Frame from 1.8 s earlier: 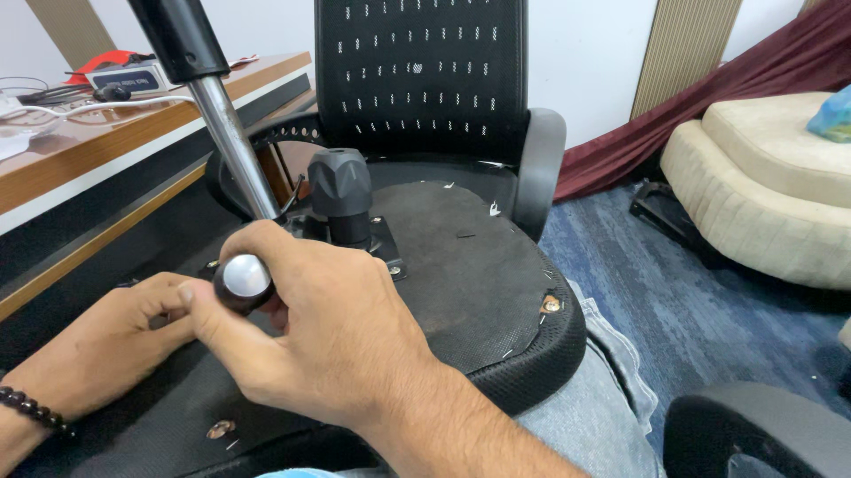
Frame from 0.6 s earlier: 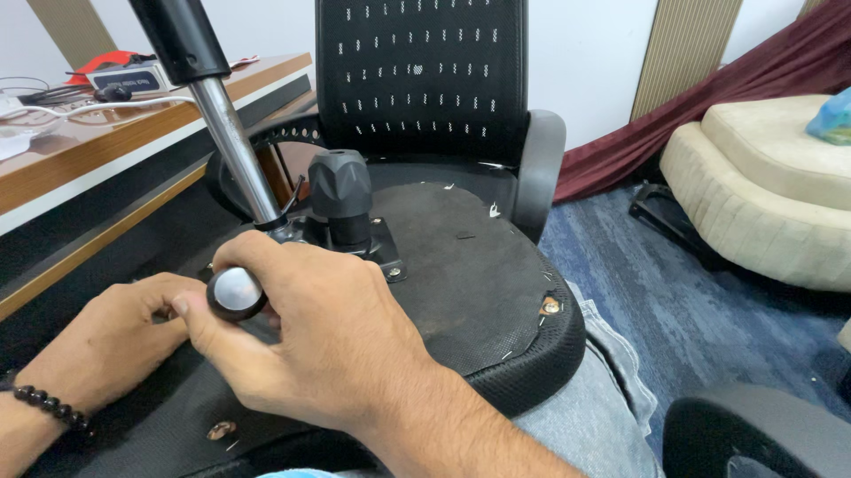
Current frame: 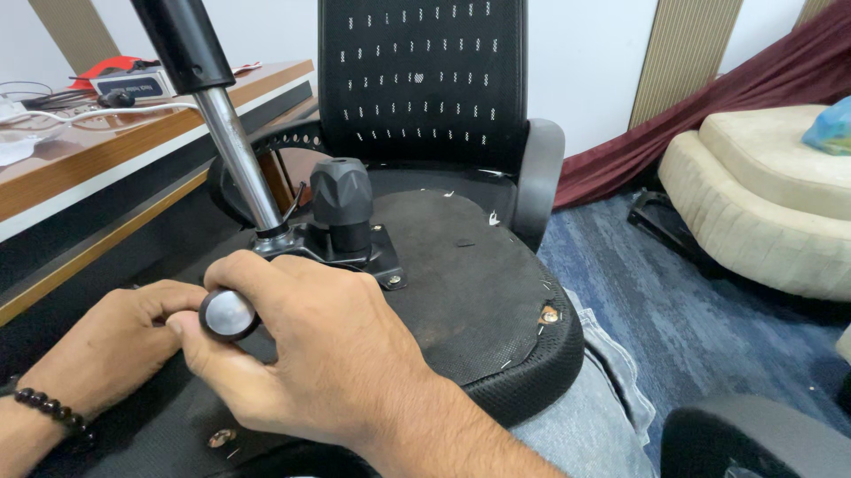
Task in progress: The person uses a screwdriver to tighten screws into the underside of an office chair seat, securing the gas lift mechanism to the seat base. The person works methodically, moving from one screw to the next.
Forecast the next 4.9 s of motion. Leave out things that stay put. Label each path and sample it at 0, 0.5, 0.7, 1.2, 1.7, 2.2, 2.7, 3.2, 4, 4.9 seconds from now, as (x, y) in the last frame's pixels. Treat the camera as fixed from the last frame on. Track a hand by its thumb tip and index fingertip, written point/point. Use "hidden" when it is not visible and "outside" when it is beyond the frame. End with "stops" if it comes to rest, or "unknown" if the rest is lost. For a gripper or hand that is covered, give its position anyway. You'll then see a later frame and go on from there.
screwdriver with dark handle and silver cap: (229, 315) (228, 328) (225, 326) (238, 345) (223, 383) (243, 380) (262, 352) (299, 323) (263, 349) (235, 343)
left hand: (205, 321)/(215, 310) (207, 327)/(217, 319) (213, 322)/(220, 316) (215, 323)/(223, 308) (221, 324)/(226, 314) (218, 323)/(223, 316) (228, 318)/(234, 308) (258, 345)/(269, 310) (248, 351)/(272, 312) (239, 342)/(250, 325)
right hand: (180, 329)/(211, 299) (181, 342)/(203, 313) (178, 340)/(202, 309) (200, 335)/(251, 328) (196, 410)/(207, 349) (201, 397)/(253, 346) (219, 364)/(276, 333) (263, 309)/(311, 305) (224, 355)/(299, 371) (223, 379)/(220, 300)

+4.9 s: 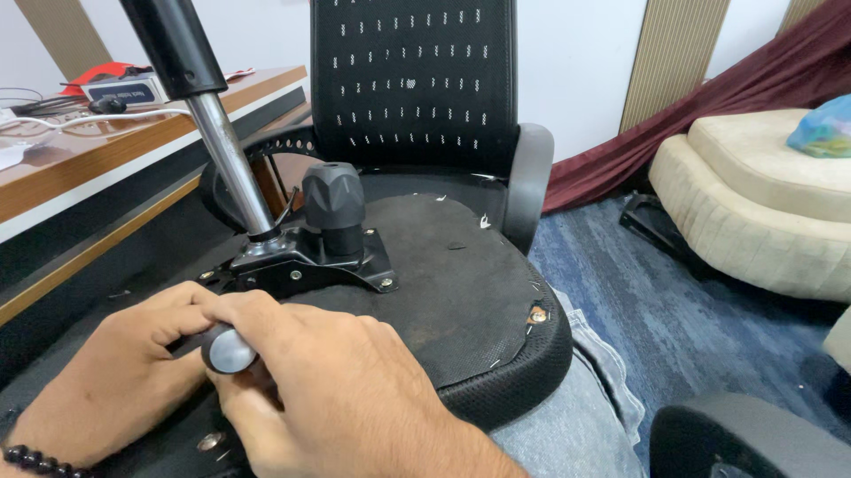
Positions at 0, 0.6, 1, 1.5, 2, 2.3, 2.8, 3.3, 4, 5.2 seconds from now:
screwdriver with dark handle and silver cap: (230, 349) (246, 361) (267, 354) (268, 345) (272, 340) (311, 331) (293, 328) (287, 320) (285, 323) (231, 284)
left hand: (235, 347)/(246, 331) (227, 341)/(221, 292) (231, 343)/(180, 300) (236, 337)/(228, 306) (242, 330)/(241, 315) (256, 325)/(255, 314) (251, 329)/(242, 306) (249, 327)/(240, 314) (249, 331)/(252, 304) (222, 334)/(207, 341)
right hand: (219, 386)/(216, 306) (205, 382)/(245, 336) (219, 352)/(273, 312) (241, 368)/(295, 333) (241, 351)/(289, 329) (266, 315)/(333, 345) (259, 345)/(282, 316) (267, 341)/(312, 293) (253, 350)/(306, 322) (183, 317)/(252, 306)

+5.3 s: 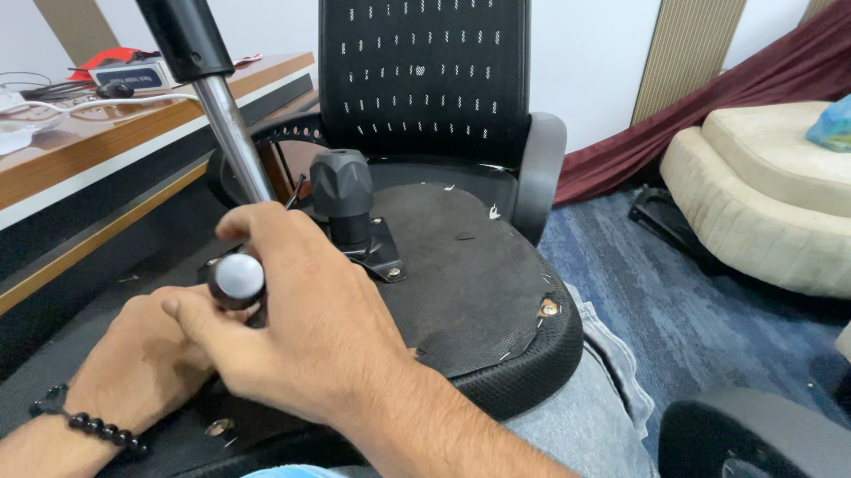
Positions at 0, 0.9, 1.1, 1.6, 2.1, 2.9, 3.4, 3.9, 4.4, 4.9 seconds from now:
screwdriver with dark handle and silver cap: (237, 281) (213, 291) (203, 296) (200, 292) (213, 318) (168, 304) (174, 291) (160, 325) (200, 320) (201, 299)
left hand: (237, 323)/(228, 321) (225, 326)/(213, 335) (227, 323)/(212, 335) (235, 325)/(224, 330) (250, 332)/(234, 331) (216, 327)/(207, 322) (220, 322)/(210, 304) (226, 332)/(219, 316) (233, 328)/(229, 320) (245, 320)/(231, 318)
right hand: (162, 304)/(228, 231) (192, 326)/(186, 245) (167, 325)/(192, 280) (193, 326)/(194, 275) (143, 348)/(187, 273) (195, 345)/(149, 258) (194, 339)/(145, 239) (182, 353)/(136, 273) (144, 350)/(148, 258) (162, 327)/(204, 277)

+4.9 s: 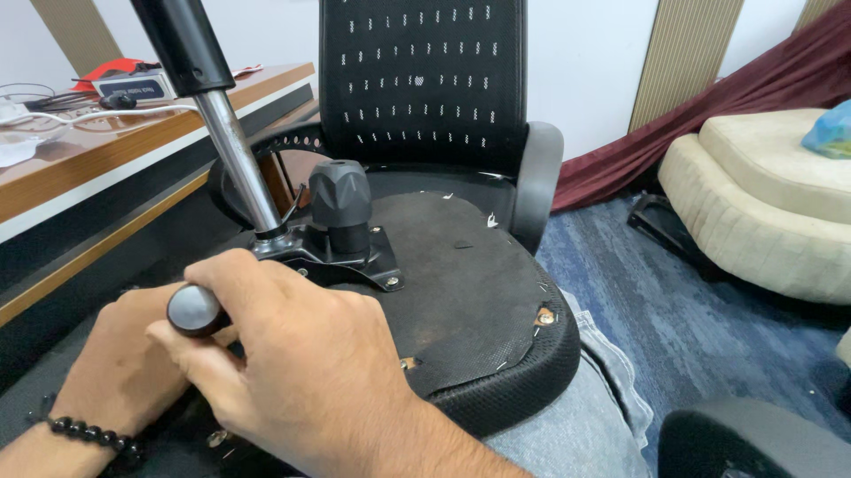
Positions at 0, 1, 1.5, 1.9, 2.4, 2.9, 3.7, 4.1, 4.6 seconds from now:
screwdriver with dark handle and silver cap: (197, 311) (209, 312) (177, 279) (187, 320) (198, 349) (160, 339) (157, 345) (189, 340) (147, 348)
left hand: (243, 329)/(230, 328) (228, 348)/(217, 333) (220, 343)/(210, 336) (228, 341)/(226, 331) (250, 349)/(242, 340) (241, 345)/(225, 341) (236, 346)/(221, 335) (241, 336)/(222, 328) (225, 350)/(213, 345)
right hand: (158, 339)/(200, 289) (152, 333)/(228, 297) (171, 347)/(181, 245) (160, 352)/(150, 272) (113, 380)/(168, 308) (157, 376)/(175, 312) (153, 376)/(170, 306) (146, 370)/(209, 315) (158, 382)/(140, 302)

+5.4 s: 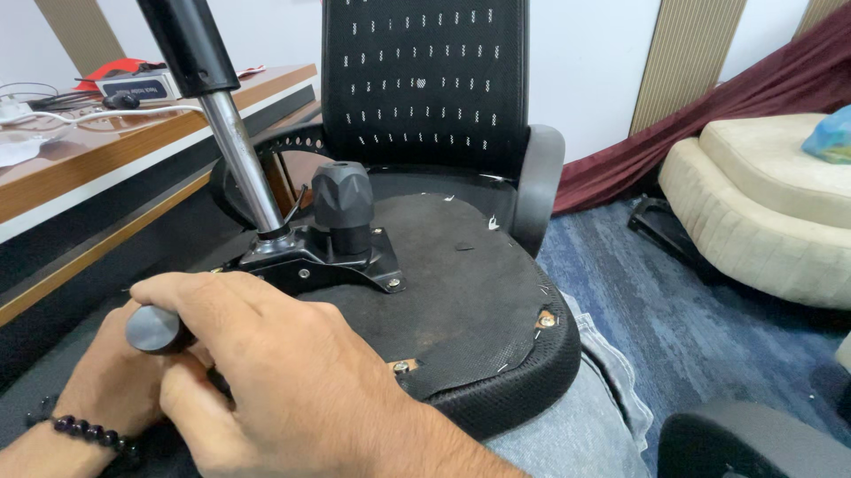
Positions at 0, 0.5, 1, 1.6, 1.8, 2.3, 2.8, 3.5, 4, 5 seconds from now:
screwdriver with dark handle and silver cap: (160, 329) (185, 327) (156, 294) (224, 324) (222, 324) (185, 320) (203, 316) (180, 315) (215, 323) (204, 322)
left hand: (216, 345)/(209, 341) (237, 334)/(216, 336) (228, 345)/(222, 327) (236, 339)/(233, 338) (236, 333)/(231, 335) (225, 337)/(205, 341) (247, 337)/(240, 339) (231, 335)/(217, 328) (253, 342)/(243, 347) (246, 340)/(228, 344)
right hand: (169, 370)/(141, 286) (138, 354)/(210, 305) (175, 368)/(95, 294) (146, 325)/(245, 303) (155, 327)/(243, 316) (171, 359)/(179, 287) (152, 350)/(217, 300) (182, 355)/(167, 268) (149, 340)/(217, 298) (168, 345)/(240, 337)

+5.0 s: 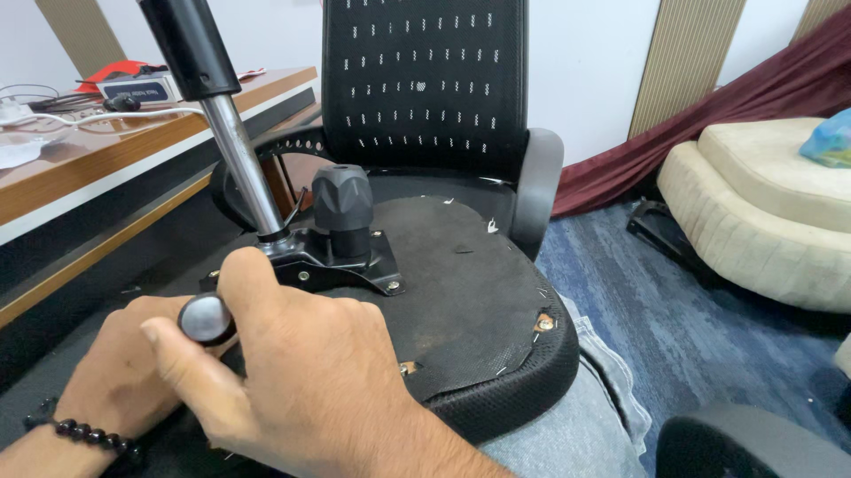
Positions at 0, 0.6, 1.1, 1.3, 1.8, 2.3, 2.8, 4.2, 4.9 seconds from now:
screwdriver with dark handle and silver cap: (207, 320) (151, 327) (215, 312) (210, 316) (215, 330) (218, 327) (217, 329) (170, 322) (170, 309)
left hand: (248, 339)/(230, 342) (234, 335)/(224, 339) (250, 336)/(245, 332) (249, 338)/(249, 332) (270, 337)/(273, 318) (267, 332)/(264, 326) (273, 344)/(271, 330) (234, 328)/(224, 325) (236, 337)/(230, 322)
right hand: (172, 343)/(243, 336) (152, 377)/(137, 276) (145, 336)/(244, 310) (146, 347)/(237, 310) (148, 342)/(232, 327) (153, 341)/(237, 327) (150, 343)/(235, 325) (177, 371)/(165, 292) (164, 357)/(164, 269)

